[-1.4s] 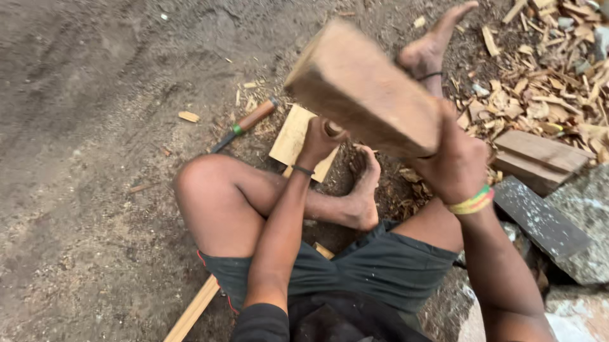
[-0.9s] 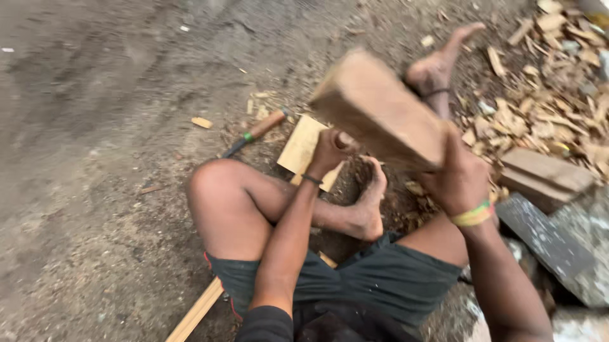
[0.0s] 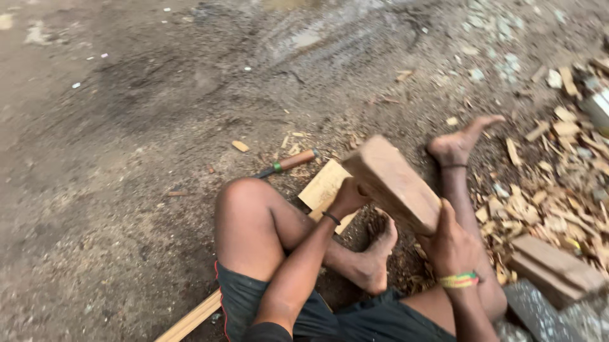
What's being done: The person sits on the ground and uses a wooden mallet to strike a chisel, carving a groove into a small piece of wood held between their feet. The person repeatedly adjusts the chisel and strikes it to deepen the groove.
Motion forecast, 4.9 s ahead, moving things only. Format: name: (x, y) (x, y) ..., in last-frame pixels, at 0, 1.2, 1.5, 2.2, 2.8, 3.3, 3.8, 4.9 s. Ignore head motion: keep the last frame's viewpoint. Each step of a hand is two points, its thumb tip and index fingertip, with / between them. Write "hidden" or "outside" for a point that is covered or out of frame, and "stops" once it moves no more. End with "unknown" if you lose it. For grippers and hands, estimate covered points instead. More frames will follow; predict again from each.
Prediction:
wooden mallet: (395, 185) (398, 194) (406, 180) (400, 183) (402, 185) (407, 183) (408, 182) (385, 166)
wide-blade chisel with pale wooden handle: (358, 193) (365, 201) (371, 182) (339, 170) (352, 175) (350, 181) (358, 185) hidden
left hand: (371, 198)/(364, 199) (374, 214)/(385, 194) (369, 197)/(393, 166) (357, 169)/(350, 167) (373, 182)/(362, 175) (369, 181)/(359, 178) (378, 186)/(368, 181) (386, 195)/(378, 181)
right hand: (419, 232)/(445, 201) (397, 227)/(419, 212) (402, 215)/(405, 220) (397, 219)/(403, 223) (399, 224)/(404, 225) (403, 220)/(408, 222) (404, 222)/(410, 219) (438, 220)/(451, 189)

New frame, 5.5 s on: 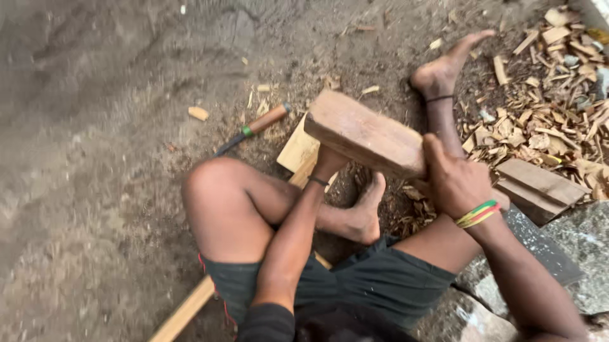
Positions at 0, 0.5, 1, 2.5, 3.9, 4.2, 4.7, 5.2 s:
wooden mallet: (369, 136) (389, 113) (390, 114) (378, 103) stops
wide-blade chisel with pale wooden handle: hidden (329, 121) (317, 127) (388, 150) (382, 121) (397, 161) (376, 147) (366, 140)
left hand: (358, 148)/(352, 134) (347, 119)/(335, 118) (338, 116)/(325, 113) (429, 145)/(414, 146) (418, 135)/(411, 132) (432, 159)/(426, 161) (413, 147)/(403, 153) (411, 135)/(398, 128)
right hand: (418, 181)/(435, 138) (412, 169)/(434, 132) (403, 150)/(411, 142) (468, 46)/(500, 20) (404, 119)/(399, 120) (422, 135)/(416, 150) (383, 119)/(384, 133) (358, 104)/(367, 105)

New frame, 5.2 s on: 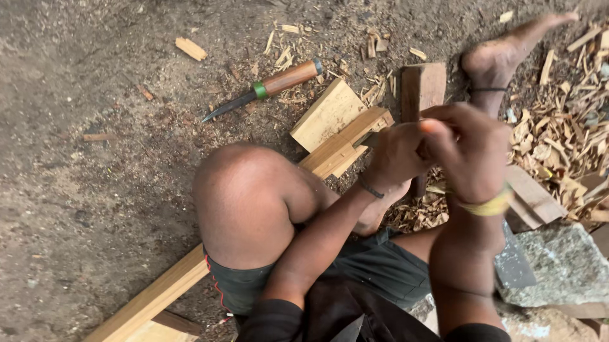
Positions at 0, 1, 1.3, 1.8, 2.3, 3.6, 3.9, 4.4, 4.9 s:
wide-blade chisel with pale wooden handle: (400, 147) (386, 142) (397, 129) (397, 134) (397, 149) (393, 140) (392, 138) (379, 145) (374, 141)
left hand: (445, 149)/(434, 136) (439, 143)/(428, 135) (451, 131)/(436, 114) (445, 138)/(430, 128) (429, 151)/(423, 150) (438, 143)/(427, 141) (439, 141)/(426, 136) (435, 151)/(418, 130) (420, 144)/(405, 131)
right hand: (423, 114)/(428, 113) (407, 121)/(391, 128) (399, 112)/(398, 112) (400, 65)/(396, 69) (420, 151)/(410, 149) (429, 112)/(422, 131) (405, 114)/(413, 119) (379, 125)/(378, 122) (368, 141)/(366, 129)

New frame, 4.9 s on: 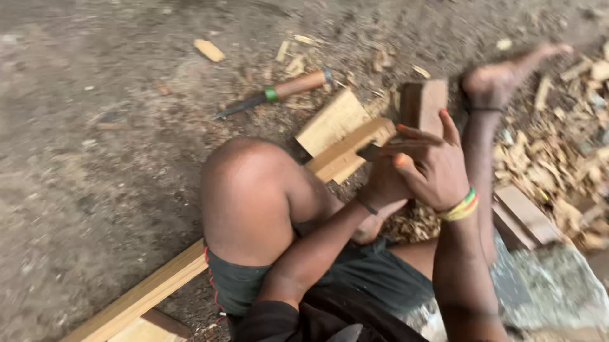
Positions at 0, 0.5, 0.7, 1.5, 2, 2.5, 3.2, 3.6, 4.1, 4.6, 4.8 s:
wide-blade chisel with pale wooden handle: (392, 160) (397, 159) (406, 169) (397, 151) (425, 181) (408, 159) (407, 152) (403, 147) (398, 154) (396, 148) (391, 140)
left hand: (437, 168)/(423, 153) (444, 161)/(436, 144) (442, 172)/(429, 166) (430, 170)/(420, 150) (456, 204)/(447, 196) (446, 181)/(442, 165) (454, 165)/(439, 155) (436, 152)/(432, 141) (429, 158)/(430, 146) (424, 158)/(419, 140) (420, 159)/(415, 143)
right hand: (390, 159)/(386, 147) (408, 151)/(410, 132) (461, 168)/(431, 149) (385, 151)/(385, 140) (451, 212)/(433, 183) (427, 185)/(424, 170) (415, 137)/(412, 116) (470, 157)/(429, 133) (426, 143)/(403, 133) (395, 146)/(392, 133) (406, 145)/(390, 131)

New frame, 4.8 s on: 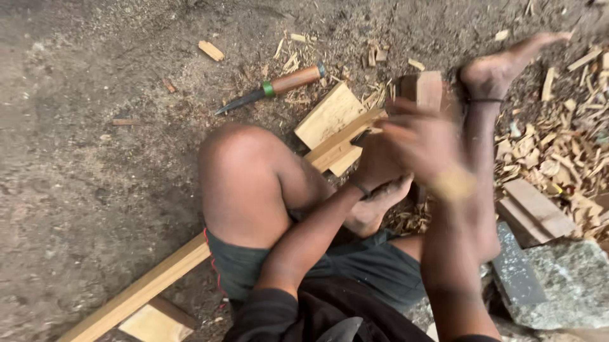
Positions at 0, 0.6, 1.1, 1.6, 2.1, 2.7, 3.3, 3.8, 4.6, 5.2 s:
wooden mallet: (420, 93) (420, 93) (420, 93) (420, 93) (420, 93) (420, 93) (400, 101) (409, 104) (586, 183) (576, 189)
wide-blade chisel with pale wooden handle: (381, 145) (419, 123) (403, 126) (387, 121) (392, 144) stops
narrow chisel with brown handle and green collar: (272, 88) (272, 88) (265, 97) (266, 86) (359, 94) (353, 131) (429, 142) (446, 163) (434, 175) (409, 127)
left hand: (414, 161)/(408, 146) (453, 134)/(441, 123) (297, 68)/(283, 47) (291, 89)/(291, 65) (358, 101)/(354, 68) (357, 113)/(350, 97) (419, 114)/(413, 97) (437, 152)/(442, 103) (430, 169)/(432, 138) (422, 103)/(408, 97)
right hand: (380, 142)/(371, 135) (384, 150)/(393, 133) (403, 132)/(405, 133) (388, 134)/(400, 131) (353, 144)/(366, 145) (431, 144)/(462, 133) (397, 151)/(402, 151) (400, 155)/(406, 155) (497, 216)/(533, 224) (466, 217)/(469, 217)

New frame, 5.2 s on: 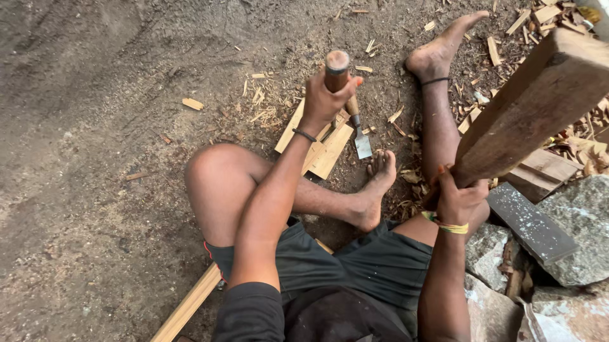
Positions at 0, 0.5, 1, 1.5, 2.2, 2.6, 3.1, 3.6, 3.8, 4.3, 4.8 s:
wooden mallet: (528, 106) (518, 99) (498, 93) (491, 94) (426, 86) (484, 76) (508, 67) (401, 100) (415, 110) (432, 146) (423, 149)
narrow chisel with brown handle and green collar: (335, 90) (332, 92) (334, 87) (326, 82) (351, 102) (349, 101) (357, 99) (353, 104) (348, 102) (296, 93) (367, 144)
left hand: (360, 83)/(350, 85) (355, 82)/(345, 83) (357, 82)/(345, 83) (346, 66)/(339, 71) (383, 106)/(374, 86) (380, 110)/(373, 93) (383, 111)/(380, 94) (375, 110)/(366, 102) (375, 111)/(364, 104) (310, 84)/(303, 73) (393, 162)/(396, 155)
right hand: (445, 168)/(451, 168) (437, 166)/(453, 163) (428, 165)/(438, 160) (428, 167)/(443, 160) (450, 166)/(470, 154) (464, 152)/(485, 129) (465, 150)/(488, 130) (427, 165)/(448, 150) (436, 181)/(453, 169) (412, 206)/(414, 204) (410, 210)/(414, 209)

